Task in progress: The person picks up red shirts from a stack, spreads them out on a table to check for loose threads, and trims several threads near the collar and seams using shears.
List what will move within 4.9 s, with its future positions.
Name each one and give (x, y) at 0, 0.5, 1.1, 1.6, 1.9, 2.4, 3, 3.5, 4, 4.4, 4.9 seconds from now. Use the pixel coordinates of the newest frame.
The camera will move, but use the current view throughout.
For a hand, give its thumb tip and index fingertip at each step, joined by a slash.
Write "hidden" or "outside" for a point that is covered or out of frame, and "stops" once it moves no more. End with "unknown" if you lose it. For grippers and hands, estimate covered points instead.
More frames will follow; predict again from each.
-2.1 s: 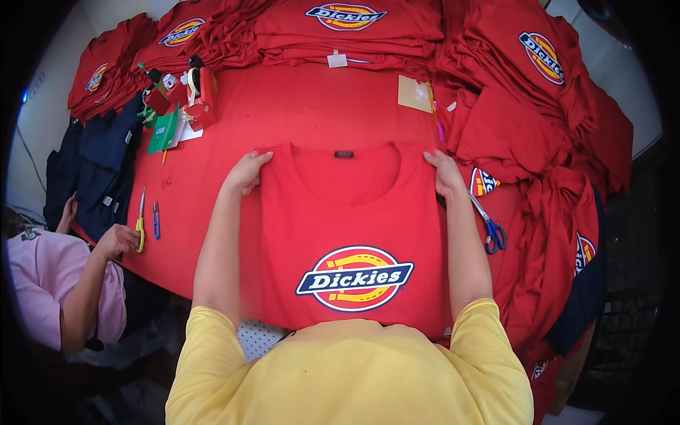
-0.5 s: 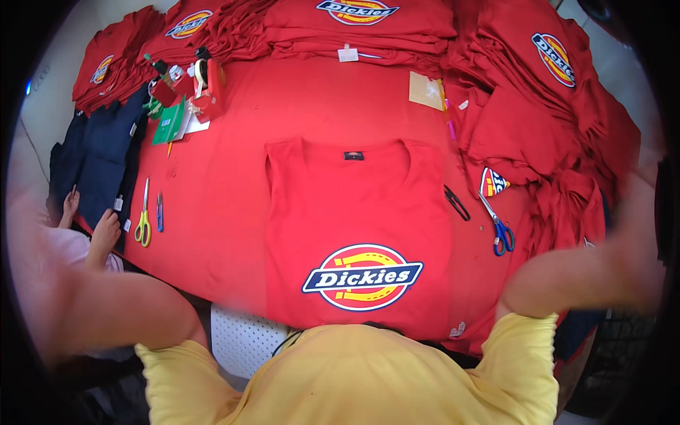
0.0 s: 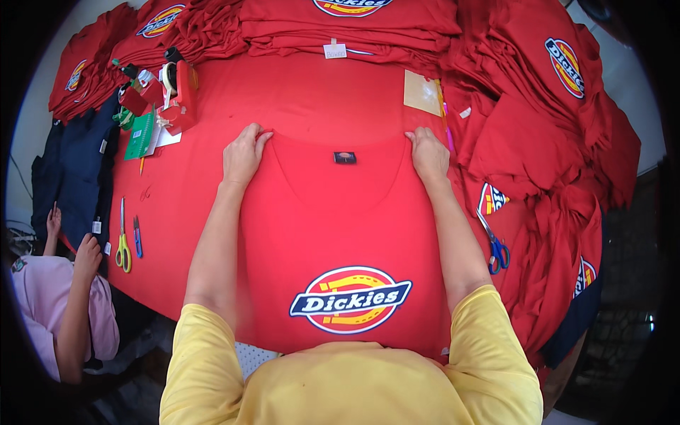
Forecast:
red sleeveless Dickies shirt: (345, 253) (346, 252) (348, 250) (345, 260) (352, 250) (343, 264) (345, 280) (345, 273) (346, 286) stops
black thread snips: (450, 229) (449, 215) (480, 235) (480, 235) (480, 235) (480, 235) (480, 235) (476, 223) (425, 300) (411, 282) (417, 279)
left hand: (271, 134)/(258, 137) (262, 148)/(258, 147) (262, 159)/(267, 151) (248, 174)/(250, 166) (377, 164)/(362, 173) (393, 200)/(401, 199) (400, 251)/(399, 243) (382, 241)/(389, 236) (383, 242)/(389, 230) (389, 249)/(395, 243) (392, 244)/(394, 234)
right hand: (408, 135)/(418, 139) (452, 223)/(454, 209) (411, 152)/(406, 140) (429, 173)/(424, 166) (439, 179)/(444, 167) (411, 215)/(420, 198) (413, 244)/(416, 240) (472, 231)/(482, 223) (426, 269)/(406, 268) (420, 256)/(390, 272) (423, 255)/(394, 264)

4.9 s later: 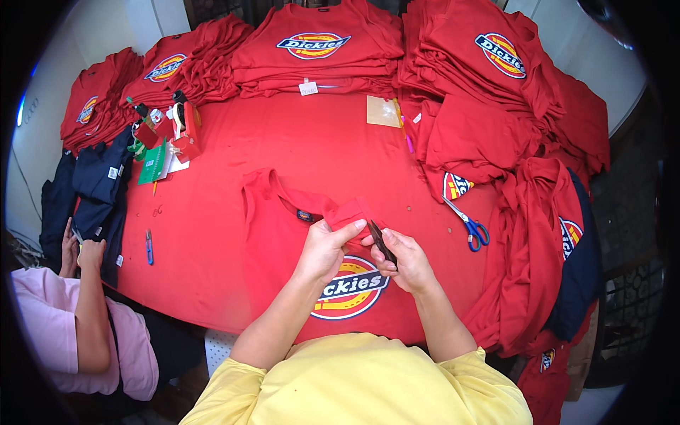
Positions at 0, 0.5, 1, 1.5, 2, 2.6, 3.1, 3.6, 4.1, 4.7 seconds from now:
red sleeveless Dickies shirt: (329, 271) (330, 270) (332, 271) (334, 268) (333, 268) (332, 267) (333, 267) (331, 268) (338, 261) (333, 256)
black thread snips: (381, 243) (378, 235) (391, 229) (399, 201) (396, 217) (382, 232) (382, 232) (409, 200) hidden hidden
left hand: (358, 221)/(360, 214) (362, 222)/(361, 213) (358, 218)/(359, 206) (358, 213)/(356, 202) (349, 207)/(350, 198) (353, 210)/(357, 203) (363, 210)/(360, 198) (352, 201)/(349, 190) (363, 178)/(358, 169) (254, 193)/(240, 195)
right hand: (388, 228)/(366, 241) (382, 230)/(367, 236) (386, 229)/(382, 227) (382, 205)/(378, 208) (394, 208)/(380, 209) (389, 217)/(368, 233) (384, 220)/(370, 232) (407, 202)/(401, 208) (411, 196)/(420, 187) (388, 157)/(396, 146)

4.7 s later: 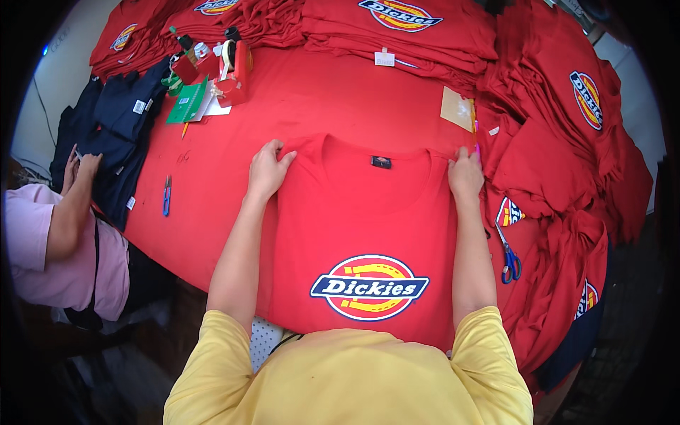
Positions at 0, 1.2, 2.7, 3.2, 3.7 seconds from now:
red sleeveless Dickies shirt: (367, 244) (373, 266) (358, 264) (380, 310) (337, 191)
left hand: (301, 158)/(283, 156) (307, 260)/(303, 252) (377, 286)/(378, 276) (205, 294)/(203, 288) (251, 185)/(234, 149)
right hand: (453, 159)/(464, 151) (364, 300)/(371, 291) (418, 283)/(410, 271) (558, 284)/(553, 280) (457, 189)/(456, 172)

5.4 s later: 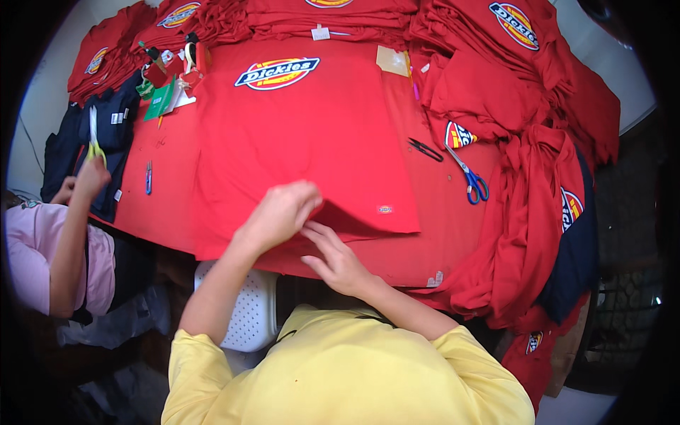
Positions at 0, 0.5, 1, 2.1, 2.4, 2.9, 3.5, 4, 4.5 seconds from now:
red sleeveless Dickies shirt: (303, 154) (284, 174) (204, 72) (287, 187) (295, 183) (299, 183) (292, 179) (239, 187) (257, 152)
right hand: (305, 261)/(303, 233) (540, 177)/(540, 179) (597, 116)/(595, 90) (326, 241)/(330, 215) (344, 175)/(354, 149) (316, 161)/(315, 139) (325, 134)/(323, 123) (202, 62)/(196, 57) (345, 30)/(338, 24)

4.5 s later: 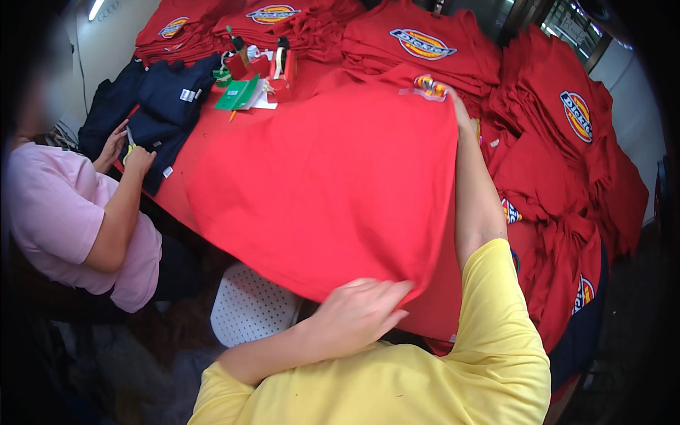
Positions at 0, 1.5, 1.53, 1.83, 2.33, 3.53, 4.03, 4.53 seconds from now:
red sleeveless Dickies shirt: (335, 186) (356, 212) (357, 211) (355, 200) (356, 194) (357, 193) (362, 191) (364, 190)
left hand: (390, 324)/(389, 291) (331, 230)/(330, 207) (329, 231)/(327, 208) (347, 177)/(352, 160) (341, 162)/(347, 143) (316, 227)/(315, 204) (338, 255)/(336, 239) (334, 234)/(332, 228)
right hand: (437, 90)/(431, 81) (373, 239)/(389, 215) (375, 239)/(393, 215) (373, 184)/(370, 166) (374, 172)/(374, 153) (364, 251)/(369, 227) (384, 251)/(388, 249) (387, 257)/(390, 252)

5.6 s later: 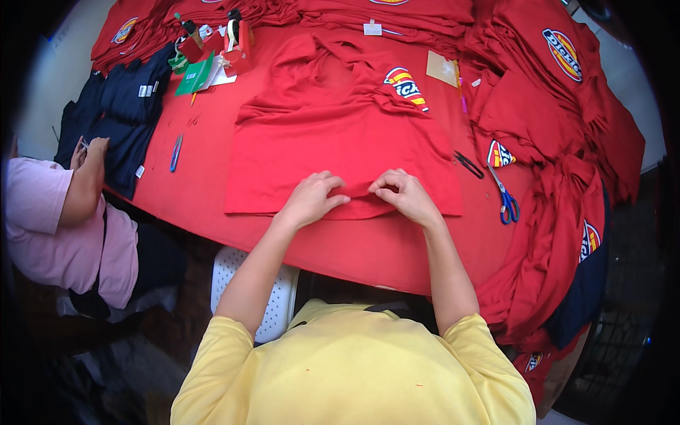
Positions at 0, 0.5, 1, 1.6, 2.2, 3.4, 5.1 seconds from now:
red sleeveless Dickies shirt: (342, 138) (353, 141) (356, 141) (353, 143) (350, 143) (350, 142) outside
blue-handled scissors: (506, 199) (506, 199) (506, 199) (490, 216) (413, 228) (400, 239) (503, 217)
left hand: (344, 194)/(335, 190) (387, 178)/(392, 173) (378, 178)/(379, 176) (383, 179)/(379, 167) (386, 184)/(386, 169) (385, 182)/(387, 171) unknown
right hand: (379, 191)/(374, 189) (397, 187)/(400, 184) (471, 164)/(475, 151) (488, 235)/(495, 222) (411, 254)/(429, 226) (416, 263)/(391, 245) unknown

